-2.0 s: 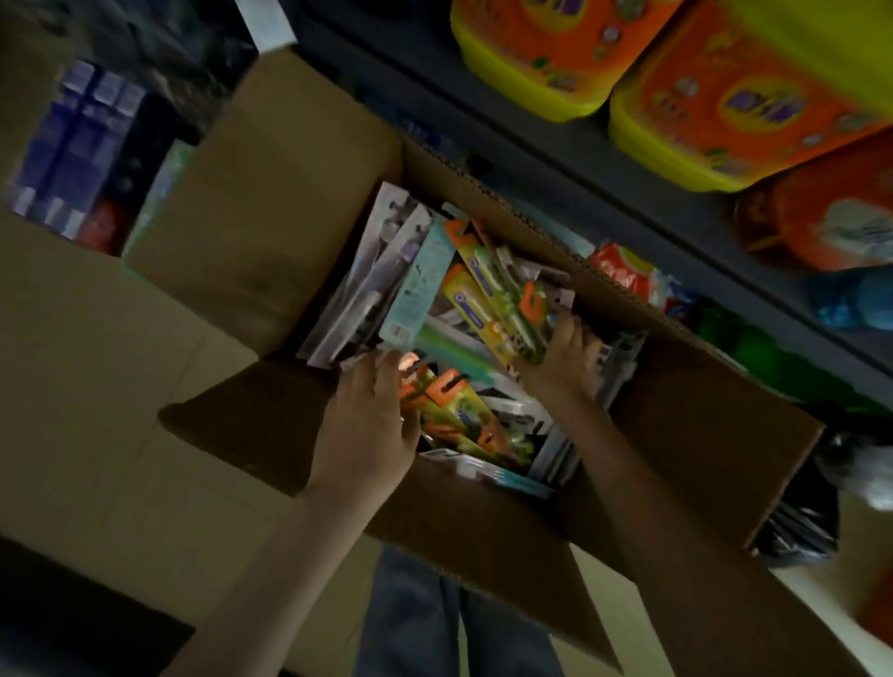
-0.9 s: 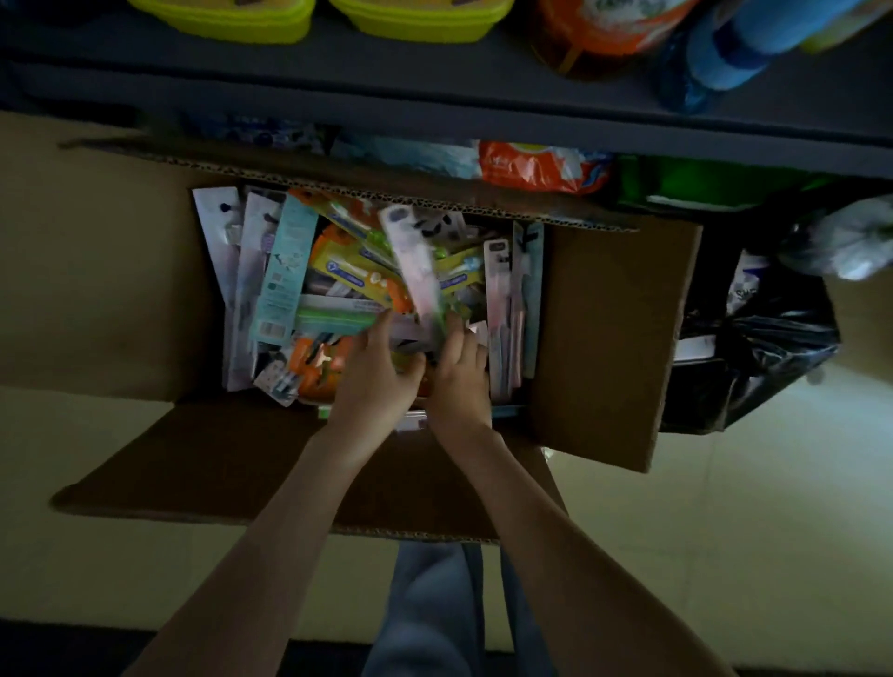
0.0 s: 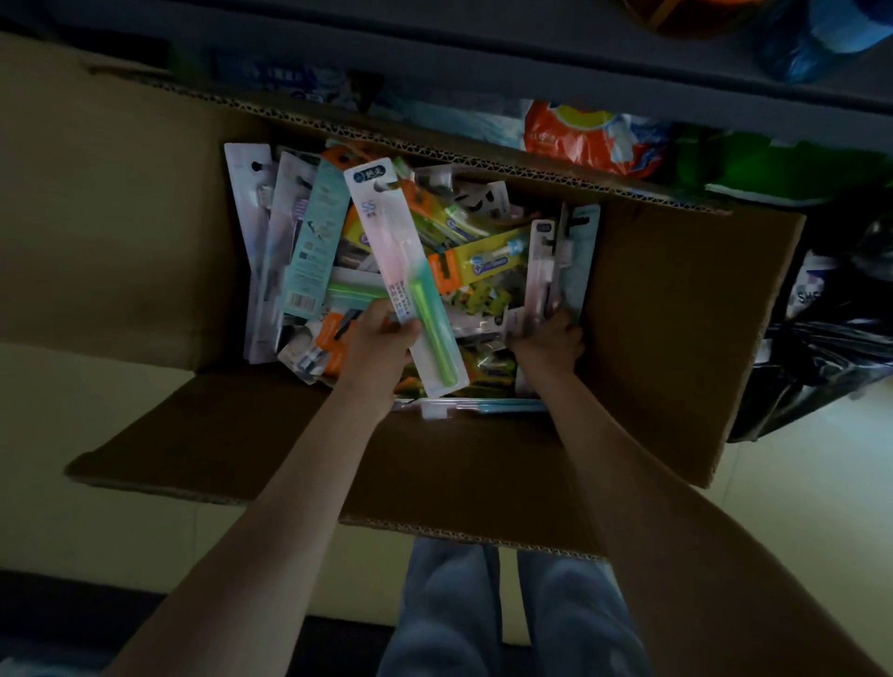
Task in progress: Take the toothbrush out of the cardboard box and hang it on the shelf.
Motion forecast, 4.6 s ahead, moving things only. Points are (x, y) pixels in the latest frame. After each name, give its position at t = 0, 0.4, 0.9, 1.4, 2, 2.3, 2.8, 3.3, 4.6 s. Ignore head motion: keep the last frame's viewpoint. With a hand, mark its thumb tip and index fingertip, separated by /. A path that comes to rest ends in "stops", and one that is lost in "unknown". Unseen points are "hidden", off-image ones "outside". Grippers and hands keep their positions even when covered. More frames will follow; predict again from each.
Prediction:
green toothbrush in pink pack: (406, 276) (408, 284) (363, 314) hidden hidden hidden hidden hidden hidden
pale toothbrush in pink pack: (537, 293) (498, 277) (410, 304) hidden hidden hidden hidden hidden hidden
pink toothbrush in pink pack: (560, 272) (533, 266) (456, 263) hidden hidden hidden hidden hidden hidden
left hand: (417, 326)/(421, 307) (419, 332)/(422, 315) (382, 371)/(387, 330) unknown
right hand: (505, 332)/(561, 310) (487, 340)/(528, 307) (429, 383)/(485, 312) unknown

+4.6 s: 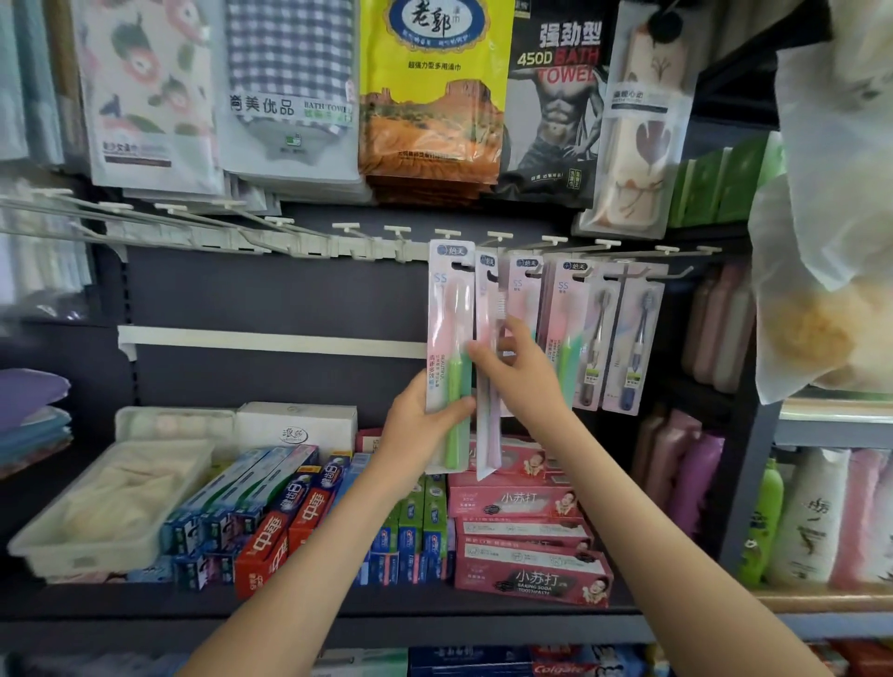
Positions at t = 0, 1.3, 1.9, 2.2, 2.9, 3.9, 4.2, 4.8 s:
green toothbrush in pink pack: (449, 355) (385, 331) (465, 334) (478, 328) (437, 315) hidden hidden hidden
pale toothbrush in pink pack: (487, 360) (435, 335) (435, 335) (435, 335) hidden hidden hidden hidden
left hand: (475, 398)/(467, 367) (418, 383)/(408, 352) (433, 356)/(439, 353) (377, 290)/(363, 225) (369, 352)/(360, 302) outside outside outside
right hand: (470, 339)/(495, 313) (410, 308)/(440, 281) (467, 329)/(497, 283) (481, 321)/(515, 278) (441, 343)/(482, 312) outside outside outside

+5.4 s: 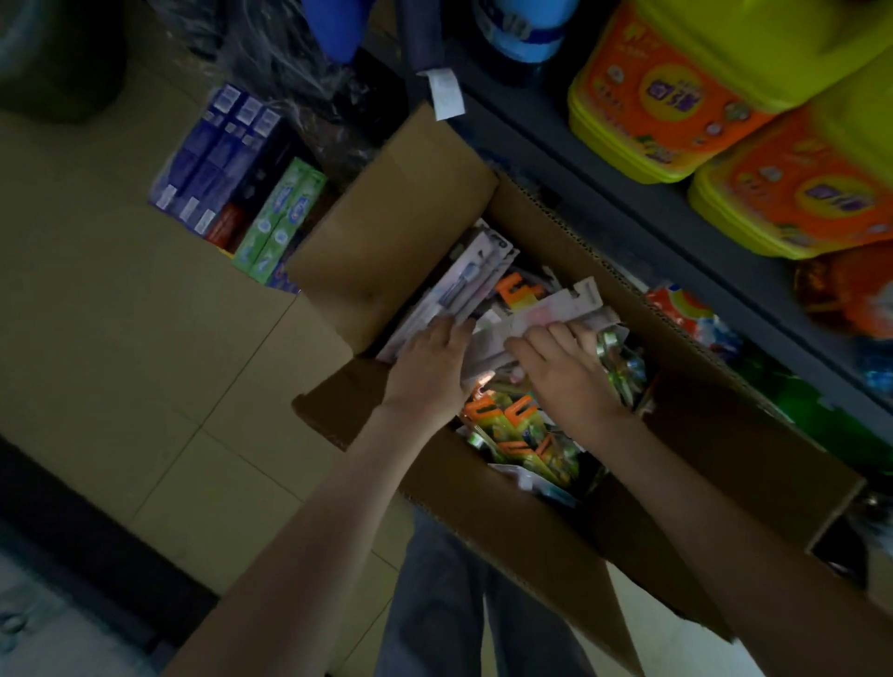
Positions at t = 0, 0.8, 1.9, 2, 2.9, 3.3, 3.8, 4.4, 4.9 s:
purple toothbrush in lilac pack: (530, 329) (526, 355) (524, 364) (776, 513) hidden hidden hidden hidden hidden
gray toothbrush in lilac pack: hidden hidden (862, 500) outside hidden hidden hidden hidden hidden
left hand: (475, 377)/(473, 313) (489, 396)/(488, 382) (498, 452)/(481, 391) (764, 673)/(749, 507) unknown
right hand: (533, 365)/(513, 346) (572, 405)/(589, 338) outside/(861, 541) outside unknown

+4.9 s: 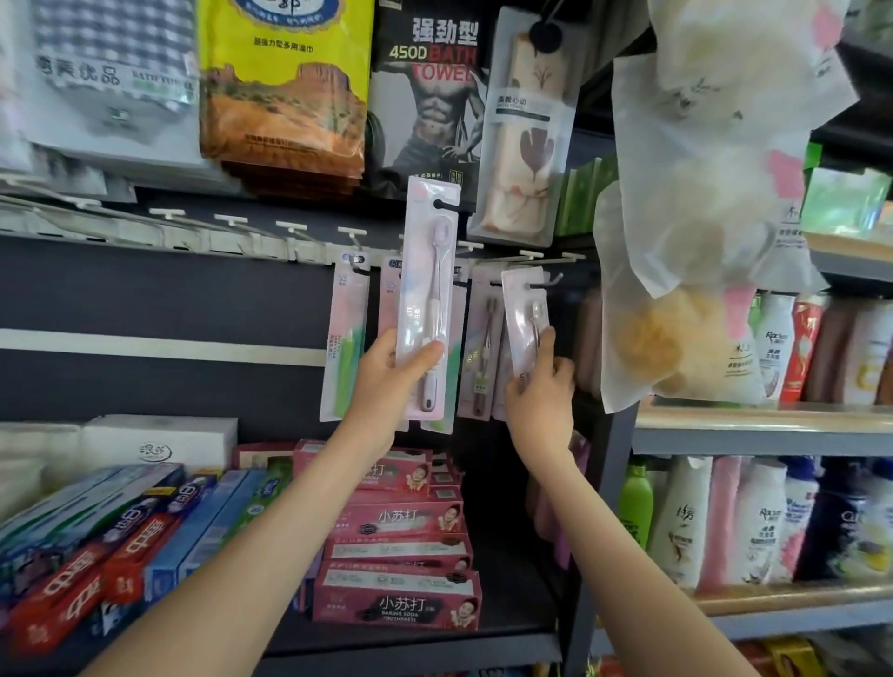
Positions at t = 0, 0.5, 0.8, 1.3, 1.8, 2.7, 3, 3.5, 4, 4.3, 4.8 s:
purple toothbrush in lilac pack: (427, 299) (425, 293) (403, 291) (383, 309) (476, 327) (542, 347) (544, 355) (539, 344) (535, 343) (541, 352) (547, 354)
gray toothbrush in lilac pack: (530, 349) (524, 351) (500, 336) (472, 340) (475, 339) (484, 337) stops
left hand: (441, 346)/(434, 331) (439, 330)/(422, 315) (423, 324)/(401, 313) (395, 353)/(392, 347) (464, 374)/(464, 355) (436, 390)/(457, 328) (433, 394)/(455, 326) (423, 393)/(451, 329) (442, 386)/(460, 325) (420, 394)/(451, 331) (420, 372)/(458, 318)
right hand: (523, 379)/(552, 327) (521, 385)/(549, 330) (509, 369)/(527, 316) (466, 361)/(498, 319) (450, 346)/(501, 305) (528, 380)/(568, 332) (531, 385)/(570, 339) (528, 375)/(564, 327) (527, 371)/(564, 327) (526, 384)/(565, 338) (528, 365)/(577, 326)

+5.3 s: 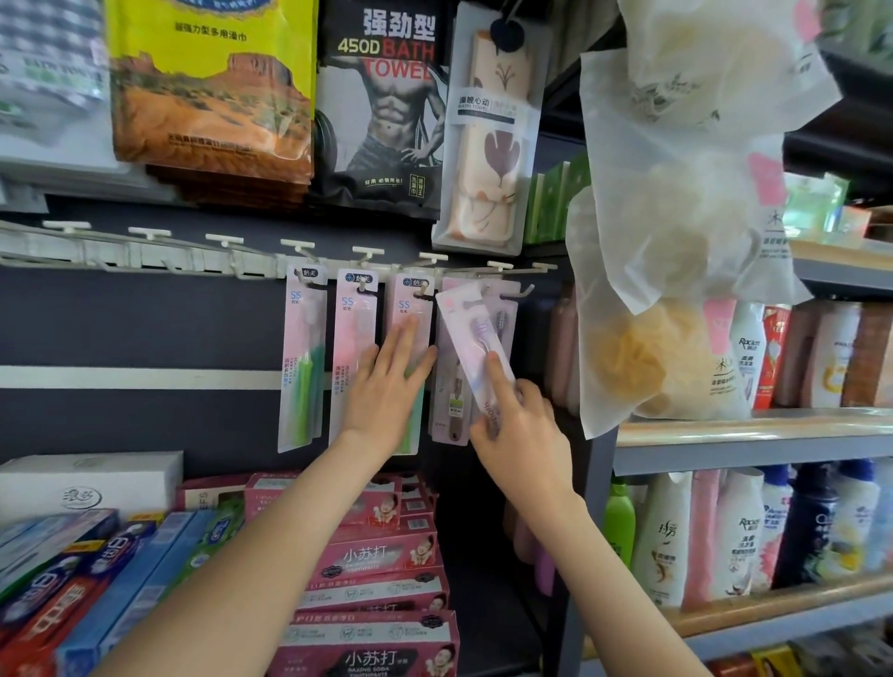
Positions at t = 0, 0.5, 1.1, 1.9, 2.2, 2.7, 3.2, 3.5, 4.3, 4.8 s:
purple toothbrush in lilac pack: (481, 360) (467, 361) (451, 377) stops
left hand: (395, 394)/(431, 331) (386, 406)/(424, 342) outside unknown
right hand: (482, 418)/(492, 353) (450, 380)/(476, 331) outside/(306, 593) outside outside outside outside outside outside outside

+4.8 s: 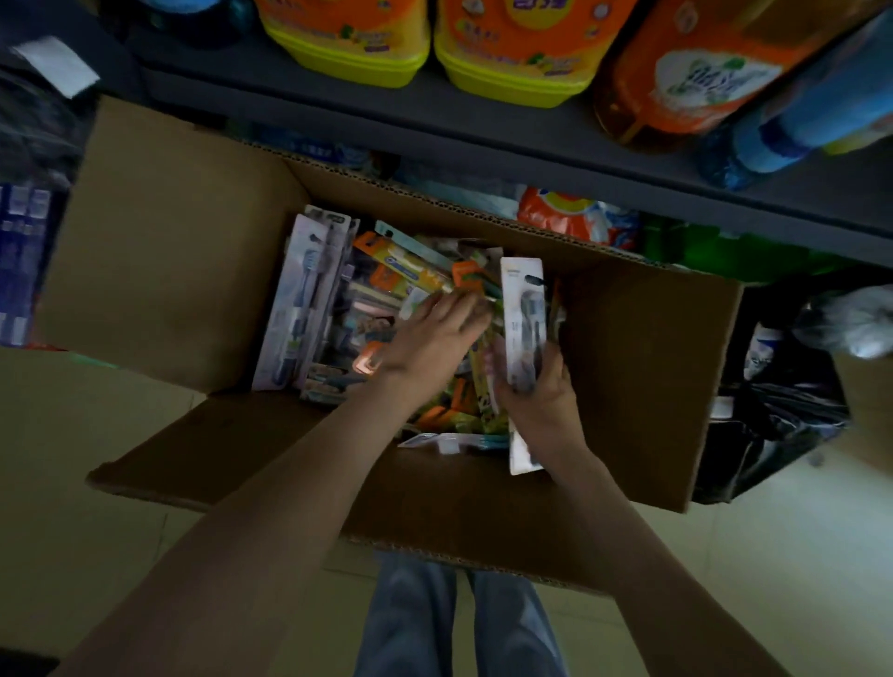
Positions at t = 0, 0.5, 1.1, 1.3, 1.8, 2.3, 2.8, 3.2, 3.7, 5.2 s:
dark toothbrush in white pack: (526, 363) (554, 379) (569, 381) (569, 377) (645, 376) hidden hidden hidden hidden hidden
green toothbrush in pink pack: (446, 340) (469, 338) (480, 341) (481, 339) (454, 334) hidden hidden hidden hidden hidden
left hand: (442, 341)/(482, 304) (419, 350)/(438, 328) (483, 342)/(499, 318) (482, 337)/(499, 318) (434, 386)/(412, 311) unknown
right hand: (485, 368)/(539, 338) (512, 392)/(561, 359) (538, 397)/(580, 365) (537, 396)/(580, 363) (552, 437)/(623, 345) unknown

